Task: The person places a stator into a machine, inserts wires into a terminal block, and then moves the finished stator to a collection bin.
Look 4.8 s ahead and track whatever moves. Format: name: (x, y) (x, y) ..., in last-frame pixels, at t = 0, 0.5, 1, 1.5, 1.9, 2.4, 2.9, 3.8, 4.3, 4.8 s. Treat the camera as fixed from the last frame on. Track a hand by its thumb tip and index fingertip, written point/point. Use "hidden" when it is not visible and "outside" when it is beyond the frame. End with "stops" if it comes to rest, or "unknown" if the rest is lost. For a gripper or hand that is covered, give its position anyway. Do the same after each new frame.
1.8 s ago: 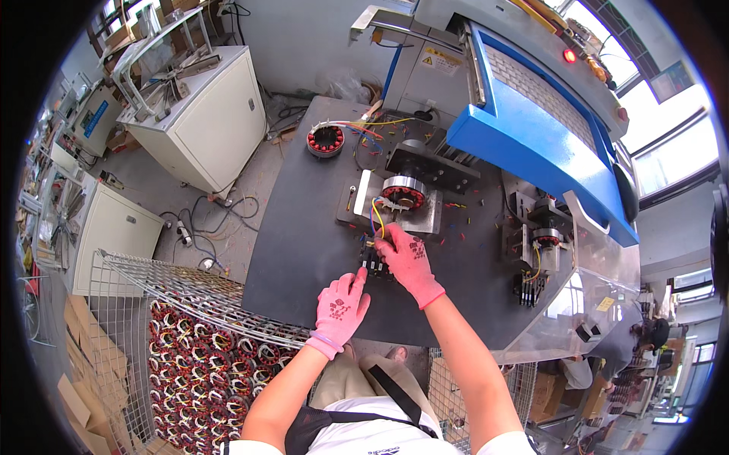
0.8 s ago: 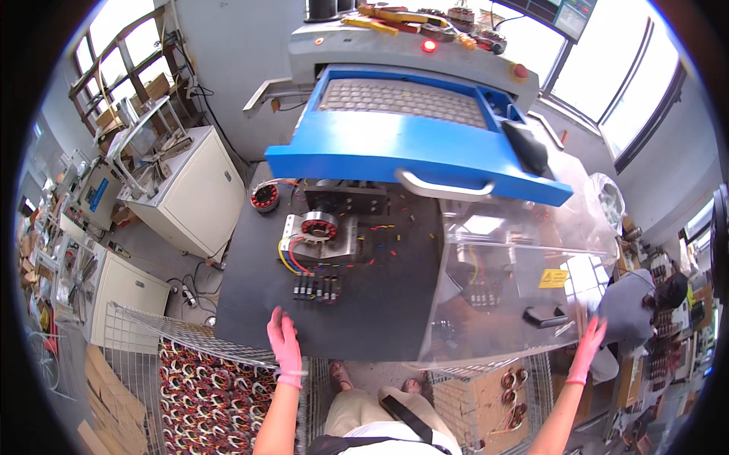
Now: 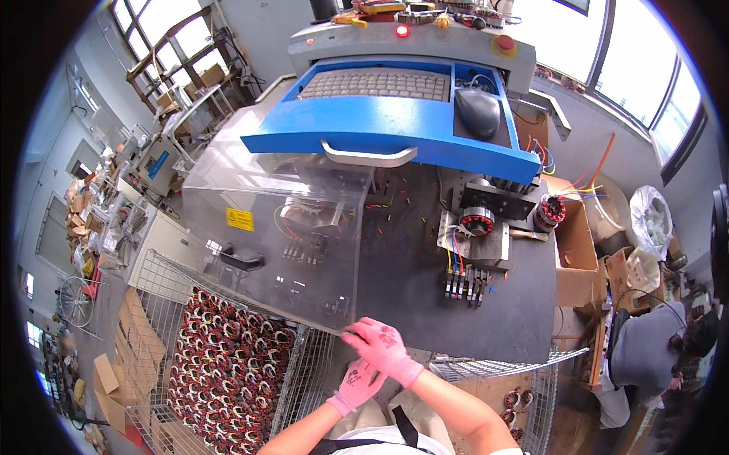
red stator with wires: (477, 221) (477, 221) (481, 221) (414, 389) (328, 428) (226, 439) (237, 358) (246, 313) (232, 316) hidden
left hand: (384, 376)/(382, 359) (457, 323)/(454, 292) (464, 320)/(465, 292) (387, 370)/(426, 366) (312, 407)/(346, 404) (228, 433)/(239, 423) (250, 422)/(257, 414) (279, 413)/(285, 405) (274, 420)/(282, 411) (322, 425)/(327, 414)
right hand: (349, 338)/(348, 332) (436, 284)/(455, 253) (477, 227)/(479, 204) (416, 342)/(409, 333) (337, 371)/(332, 363) (234, 446)/(237, 439) (252, 368)/(252, 361) (256, 326)/(255, 319) (279, 353)/(279, 347) (469, 437)/(469, 435)

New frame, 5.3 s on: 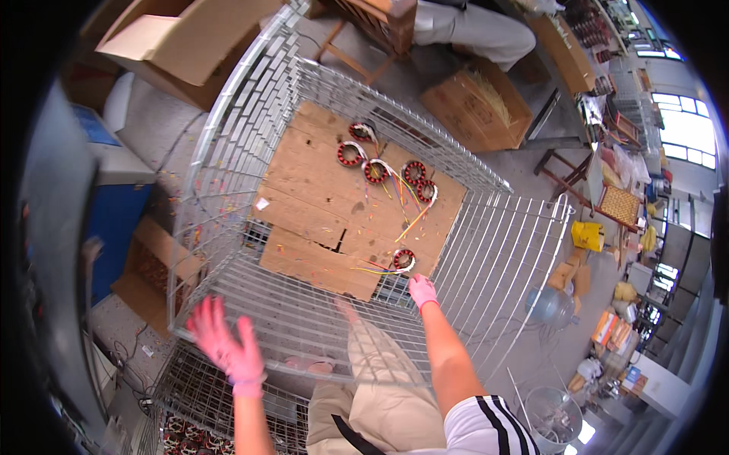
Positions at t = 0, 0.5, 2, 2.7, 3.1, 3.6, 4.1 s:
left hand: (244, 319)/(216, 297) (232, 326)/(213, 305) outside unknown
right hand: (409, 279)/(412, 279) (407, 255)/(406, 250) unknown

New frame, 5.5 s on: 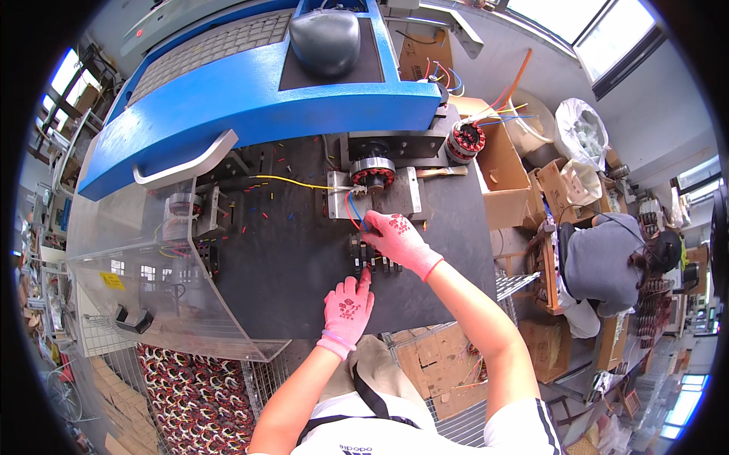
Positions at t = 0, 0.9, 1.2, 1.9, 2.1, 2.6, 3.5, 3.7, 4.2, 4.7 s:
clear sliding safety cover: (154, 267) (154, 267) (154, 267) (154, 267) (154, 267) (202, 251) (433, 241) stops
red stator with wires: (182, 206) (182, 206) (182, 206) (182, 206) (182, 206) (182, 206) (182, 206) (182, 206) (193, 208) (226, 412)
left hand: (369, 297)/(364, 270) (256, 181)/(300, 164) (360, 296)/(349, 269) (367, 301)/(357, 271) (360, 328)/(350, 300) (300, 377)/(296, 365) (212, 294)/(199, 275) (217, 293)/(209, 276) (216, 295)/(205, 275) (209, 409)/(231, 383)
right hand: (364, 236)/(370, 228) (347, 218)/(339, 237) (350, 233)/(357, 235) (356, 243)/(363, 236) (331, 273)/(336, 252) (336, 354)/(333, 346) (257, 317)/(251, 294) (176, 267)/(175, 239) (198, 209)/(197, 185) (193, 371)/(195, 364)

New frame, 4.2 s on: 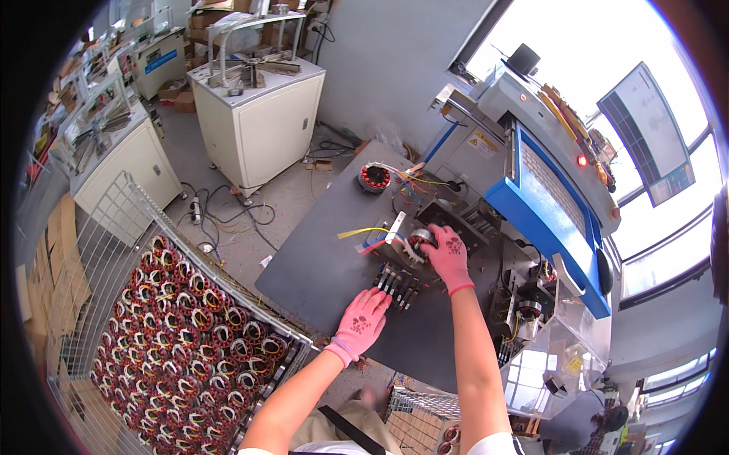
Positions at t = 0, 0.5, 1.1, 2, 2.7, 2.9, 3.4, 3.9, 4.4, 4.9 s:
red stator with wires: (423, 242) (370, 434) outside (200, 370) (193, 373) (193, 373) hidden hidden hidden hidden
red stator with wires: hidden hidden hidden hidden hidden hidden outside outside (430, 452) (420, 441)
red stator with wires: hidden hidden hidden hidden hidden hidden outside outside outside (418, 454)
left hand: (383, 320)/(387, 298) (334, 427)/(367, 406) outside outside outside outside outside/(355, 440) (430, 431)/(425, 417) (426, 434)/(419, 424) (424, 434)/(415, 424)
right hand: (423, 246)/(431, 227) (362, 386)/(348, 376) outside (217, 376)/(212, 372) (216, 382)/(203, 374) (260, 400)/(256, 392) outside outside (414, 449)/(414, 451) (456, 428)/(461, 424)

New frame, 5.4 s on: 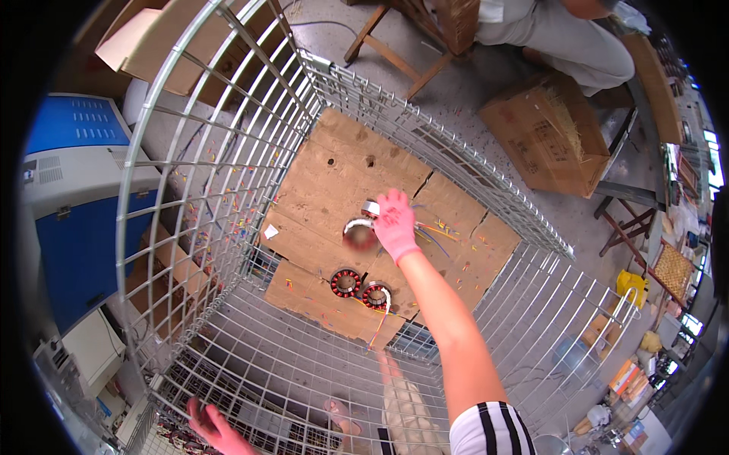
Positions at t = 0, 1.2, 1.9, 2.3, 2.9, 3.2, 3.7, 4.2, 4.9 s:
red stator with wires: (380, 209) outside hidden hidden hidden hidden hidden hidden hidden

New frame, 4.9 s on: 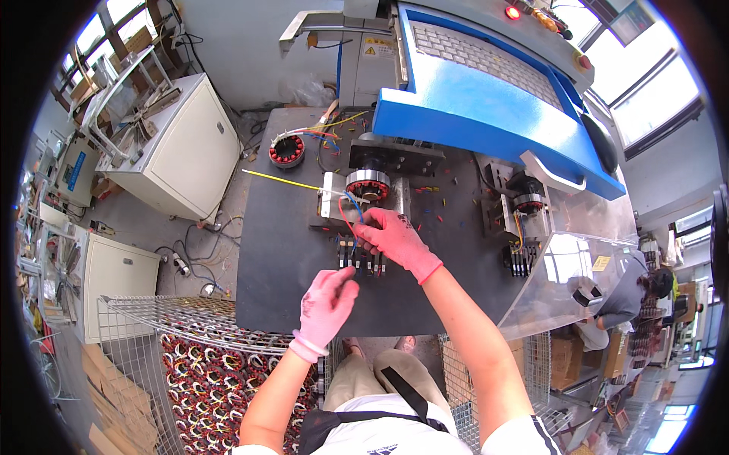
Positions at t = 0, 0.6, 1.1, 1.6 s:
left hand: (348, 285)/(348, 264) (352, 289)/(349, 270) (307, 251)/(341, 241) (350, 301)/(342, 276)
right hand: (354, 229)/(356, 230) (353, 238)/(359, 234) (338, 227)/(335, 240) (354, 243)/(356, 239)

